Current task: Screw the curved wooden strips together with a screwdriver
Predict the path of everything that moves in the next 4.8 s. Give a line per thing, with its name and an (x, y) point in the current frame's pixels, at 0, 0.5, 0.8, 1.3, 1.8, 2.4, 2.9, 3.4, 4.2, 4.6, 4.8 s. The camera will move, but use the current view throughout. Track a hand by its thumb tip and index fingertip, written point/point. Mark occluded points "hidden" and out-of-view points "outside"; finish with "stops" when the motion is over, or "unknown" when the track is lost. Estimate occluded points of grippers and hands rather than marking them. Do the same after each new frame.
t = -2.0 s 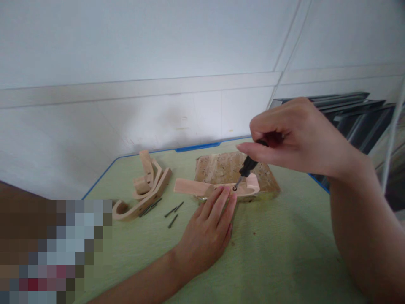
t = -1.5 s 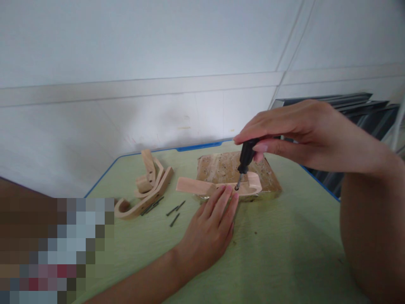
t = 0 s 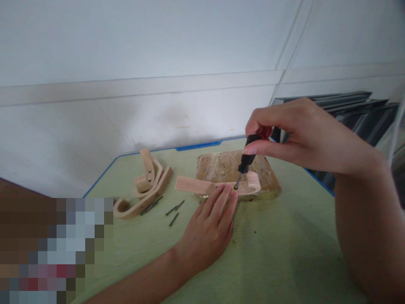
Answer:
right hand: (250, 151)/(253, 146) (244, 146)/(273, 147) (243, 147)/(285, 147) (248, 152)/(240, 148) (258, 155)/(236, 150) (254, 158)/(248, 153) (249, 154)/(258, 148) (244, 153)/(278, 147) (256, 159)/(241, 152) (263, 154)/(238, 147) (262, 153)/(237, 147)

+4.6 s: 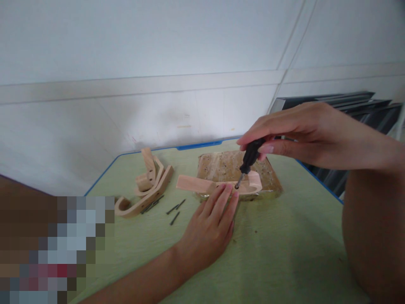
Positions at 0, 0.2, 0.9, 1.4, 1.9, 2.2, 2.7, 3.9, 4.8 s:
right hand: (266, 153)/(241, 146) (265, 152)/(240, 146) (258, 157)/(247, 148) (254, 150)/(255, 147) (246, 148)/(274, 147) (242, 152)/(285, 150) (250, 159)/(239, 155) (252, 148)/(256, 146) (245, 144)/(278, 151)

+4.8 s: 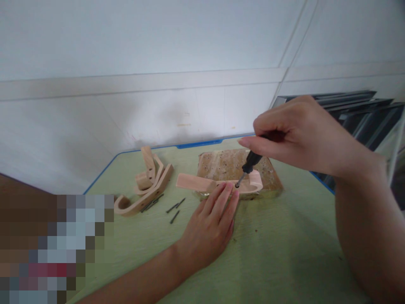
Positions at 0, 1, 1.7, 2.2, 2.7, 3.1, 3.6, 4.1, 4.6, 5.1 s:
black-handled screwdriver: (252, 160) (247, 158) (249, 158) (252, 159) (250, 155) (246, 157) (250, 157) (248, 161) (239, 163) (245, 155)
right hand: (245, 143)/(279, 150) (256, 157)/(247, 154) (247, 146)/(257, 146) (245, 140)/(278, 150) (247, 147)/(248, 143) (257, 148)/(239, 145) (270, 148)/(243, 145) (267, 152)/(240, 145) (256, 144)/(224, 139) (257, 144)/(240, 139)

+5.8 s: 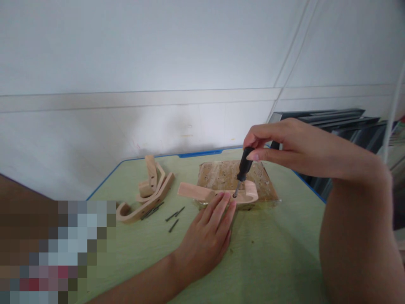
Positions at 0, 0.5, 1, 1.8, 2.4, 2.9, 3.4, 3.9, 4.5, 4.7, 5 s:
right hand: (251, 157)/(247, 156) (251, 155)/(253, 158) (251, 156)/(245, 154) (255, 158)/(243, 157) (251, 160)/(251, 162) (254, 161)/(235, 158) (255, 162)/(238, 161) (250, 163)/(240, 161) (247, 163)/(231, 159) (251, 162)/(233, 159) (250, 160)/(235, 157)

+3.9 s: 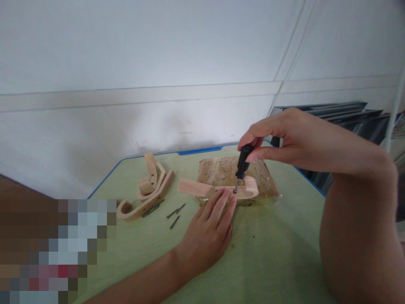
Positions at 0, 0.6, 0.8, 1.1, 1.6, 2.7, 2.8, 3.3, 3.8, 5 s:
right hand: (250, 157)/(240, 155) (247, 157)/(231, 153) (251, 156)/(233, 153) (250, 154)/(234, 152) (247, 157)/(239, 154) (249, 155)/(234, 153) (248, 155)/(236, 153) (247, 159)/(240, 158) stops

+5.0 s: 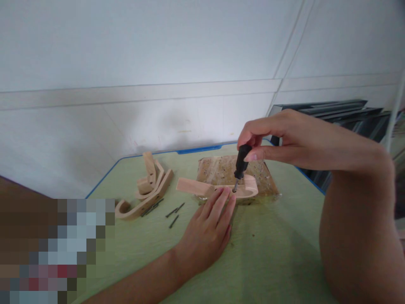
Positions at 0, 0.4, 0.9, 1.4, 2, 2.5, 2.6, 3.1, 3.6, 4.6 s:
black-handled screwdriver: (240, 164) (240, 161) (239, 163) (241, 164) (239, 164) (238, 164) (238, 164) (235, 163) stops
right hand: (249, 158)/(242, 155) (246, 152)/(236, 148) (252, 153)/(232, 150) (251, 156)/(236, 155) (249, 155)/(232, 150) (246, 155)/(235, 155) (245, 155)/(237, 156) (239, 154)/(234, 154) (237, 153)/(230, 154) (237, 153)/(239, 154)

